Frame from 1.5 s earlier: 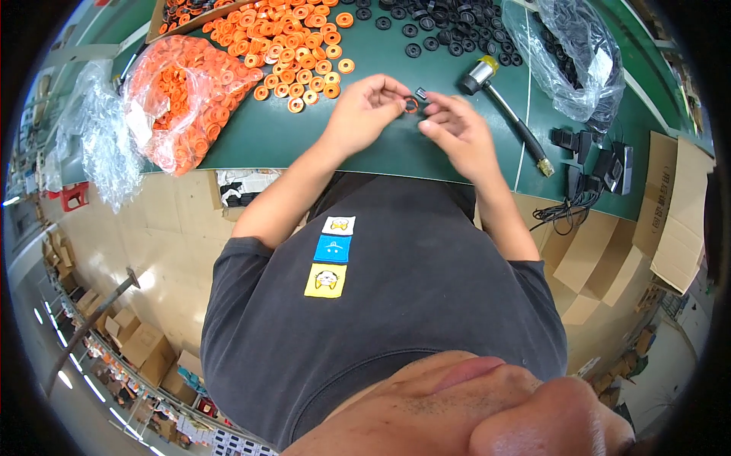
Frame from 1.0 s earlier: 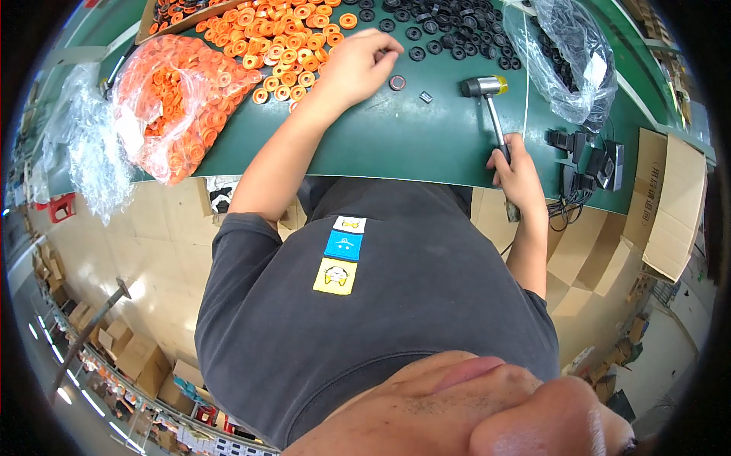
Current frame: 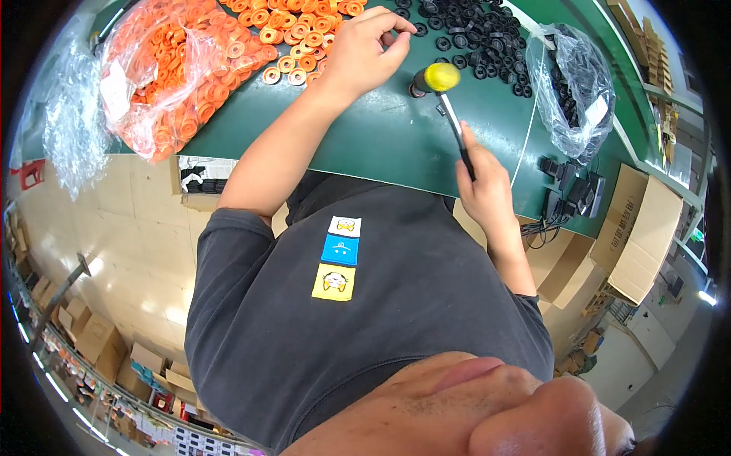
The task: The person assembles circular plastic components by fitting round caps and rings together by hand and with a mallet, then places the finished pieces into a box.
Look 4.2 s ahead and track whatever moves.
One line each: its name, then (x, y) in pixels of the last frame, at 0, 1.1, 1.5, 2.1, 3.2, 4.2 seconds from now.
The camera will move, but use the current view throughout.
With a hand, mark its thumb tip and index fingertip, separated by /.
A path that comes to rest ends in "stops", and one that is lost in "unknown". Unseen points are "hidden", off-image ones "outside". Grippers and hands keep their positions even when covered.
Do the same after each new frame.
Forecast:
mallet with black and yellow head: (451, 116) (487, 146) (520, 153) stops
assembled black and orange cap: (416, 90) (418, 88) (408, 40) hidden hidden hidden
orange plastic ring: hidden hidden hidden hidden (380, 18) (439, 58)
black round cap: hidden hidden hidden hidden (438, 77) (453, 70)
left hand: (405, 35)/(408, 31) (413, 94)/(422, 81) (405, 48)/(413, 37) (355, 33)/(342, 3) (377, 23)/(384, 13) (434, 57)/(445, 49)
right hand: (462, 162)/(463, 123) (477, 179)/(482, 152) (504, 155)/(509, 141) (456, 155)/(456, 139) (434, 85)/(438, 74) (442, 80)/(452, 57)

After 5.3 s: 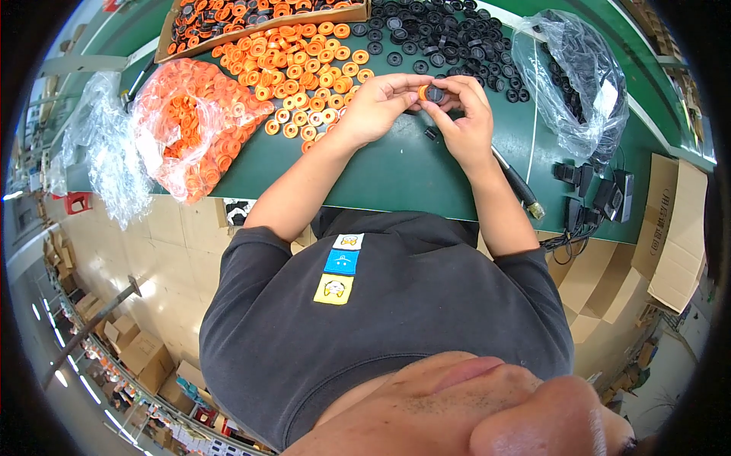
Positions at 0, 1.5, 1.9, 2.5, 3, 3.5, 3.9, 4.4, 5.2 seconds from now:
mallet with black and yellow head: (503, 163) (503, 163) (503, 163) (503, 163) (503, 163) (503, 163) (503, 163) (503, 163) (474, 165)
orange plastic ring: (425, 92) (424, 98) (425, 101) (425, 102) (422, 92) (428, 92) (429, 91) (430, 91) (426, 110)
black round cap: (435, 93) (427, 98) (427, 101) (426, 102) (422, 92) (428, 94) (429, 93) (430, 91) (426, 110)
right hand: (426, 103)/(434, 82) (421, 108)/(428, 87) (422, 111)/(428, 91) (419, 114)/(427, 93) (422, 103)/(428, 82) (429, 100)/(429, 89) (428, 99)/(429, 90) (451, 96)/(446, 85) (471, 197)/(465, 177)

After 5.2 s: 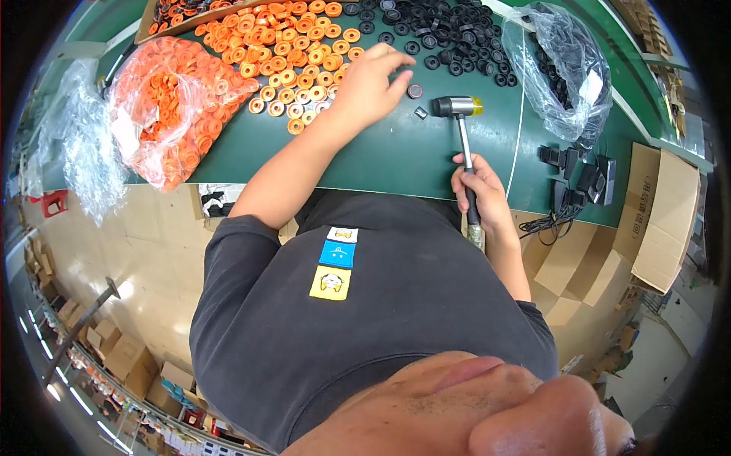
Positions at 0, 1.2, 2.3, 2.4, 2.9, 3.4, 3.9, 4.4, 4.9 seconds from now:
mallet with black and yellow head: (465, 144) (441, 115) (488, 124) (500, 139) stops
orange plastic ring: (415, 91) (415, 91) (416, 89) (415, 89) outside hidden hidden hidden hidden
black round cap: (415, 91) (415, 91) (416, 89) (415, 89) outside hidden hidden hidden hidden
orange plastic ring: hidden hidden hidden hidden hidden hidden (355, 86) (385, 77) (414, 70)
left hand: (407, 75)/(410, 64) (394, 56)/(397, 47) (412, 97)/(412, 84) (414, 99)/(413, 85) outside (336, 86)/(327, 61) (363, 111)/(368, 91) (360, 98)/(367, 84) (415, 80)/(414, 61)
right hand: (458, 178)/(452, 158) (454, 156)/(456, 124) (507, 148)/(507, 132) (510, 144)/(510, 130) (441, 152)/(461, 160) (454, 158)/(473, 171) (439, 84)/(438, 56) (439, 83)/(430, 67) (432, 80)/(441, 67)

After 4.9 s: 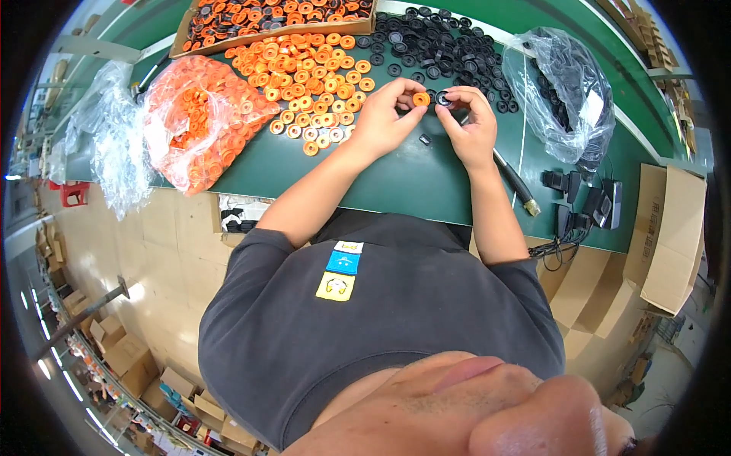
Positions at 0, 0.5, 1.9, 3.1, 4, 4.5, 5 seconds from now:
black round cap: (443, 98) (441, 108) (433, 110) (427, 113) stops
right hand: (437, 108)/(445, 96) (440, 112)/(440, 99) (429, 120)/(435, 100) (425, 125)/(431, 104) (423, 125)/(428, 104) (427, 120)/(429, 101) (426, 119)/(424, 104)

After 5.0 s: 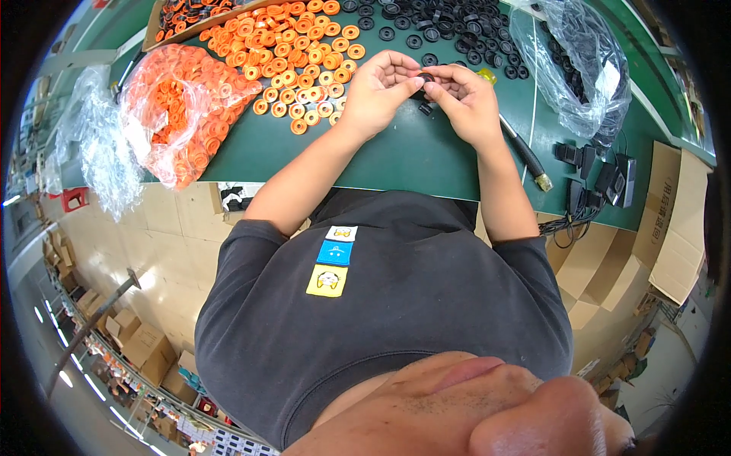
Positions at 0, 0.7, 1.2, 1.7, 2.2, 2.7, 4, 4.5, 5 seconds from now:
mallet with black and yellow head: (511, 133) (511, 133) (511, 133) (511, 133) (511, 133) (511, 133) (511, 133) (502, 122) (481, 143)
orange plastic ring: (425, 76) (425, 78) (422, 79) (428, 78) (426, 78) (426, 78) hidden hidden (402, 89)
black round cap: (425, 79) (425, 79) (422, 79) (428, 78) (426, 78) (426, 78) hidden hidden (402, 89)
left hand: (420, 81)/(417, 67) (420, 79)/(413, 69) (424, 84)/(417, 72) (419, 73)/(421, 65) (417, 76)/(421, 66) (422, 85)/(423, 66) (422, 76)/(424, 71) (416, 86)/(415, 79) (386, 51)/(392, 46)
right hand: (425, 87)/(422, 71) (426, 82)/(423, 71) (429, 78)/(427, 72) (438, 73)/(427, 64) (438, 75)/(428, 65) (436, 76)/(427, 64) (420, 88)/(423, 73) (505, 127)/(514, 110) (477, 169)/(474, 146)

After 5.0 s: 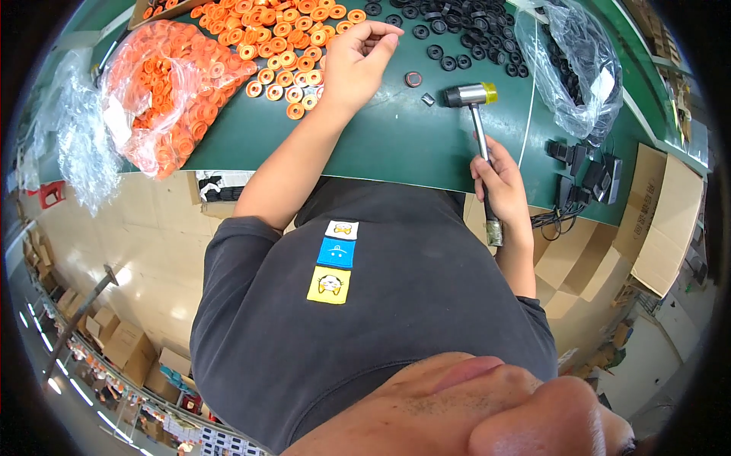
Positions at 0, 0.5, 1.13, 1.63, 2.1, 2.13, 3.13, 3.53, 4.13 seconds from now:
mallet with black and yellow head: (480, 137) (448, 103) (444, 103) (441, 114) (452, 112) (447, 112) (486, 113) (513, 124) (519, 129)
orange plastic ring: (413, 79) (413, 79) (413, 79) (413, 79) (413, 79) (413, 79) (413, 79) (408, 64) hidden
black round cap: (413, 79) (413, 79) (413, 79) (413, 79) (413, 79) (413, 79) (413, 79) (408, 64) hidden
left hand: (394, 38)/(399, 34) (392, 34)/(399, 30) (388, 31)/(396, 25) (387, 30)/(395, 25) (387, 30)/(395, 25) (387, 30)/(395, 25) (413, 75)/(412, 52) (406, 71)/(408, 56) (338, 4)/outside
right hand: (473, 162)/(470, 139) (461, 138)/(461, 104) (455, 138)/(454, 100) (455, 147)/(453, 113) (461, 146)/(463, 111) (459, 147)/(460, 111) (481, 143)/(483, 115) (520, 142)/(524, 121) (477, 419)/(510, 436)

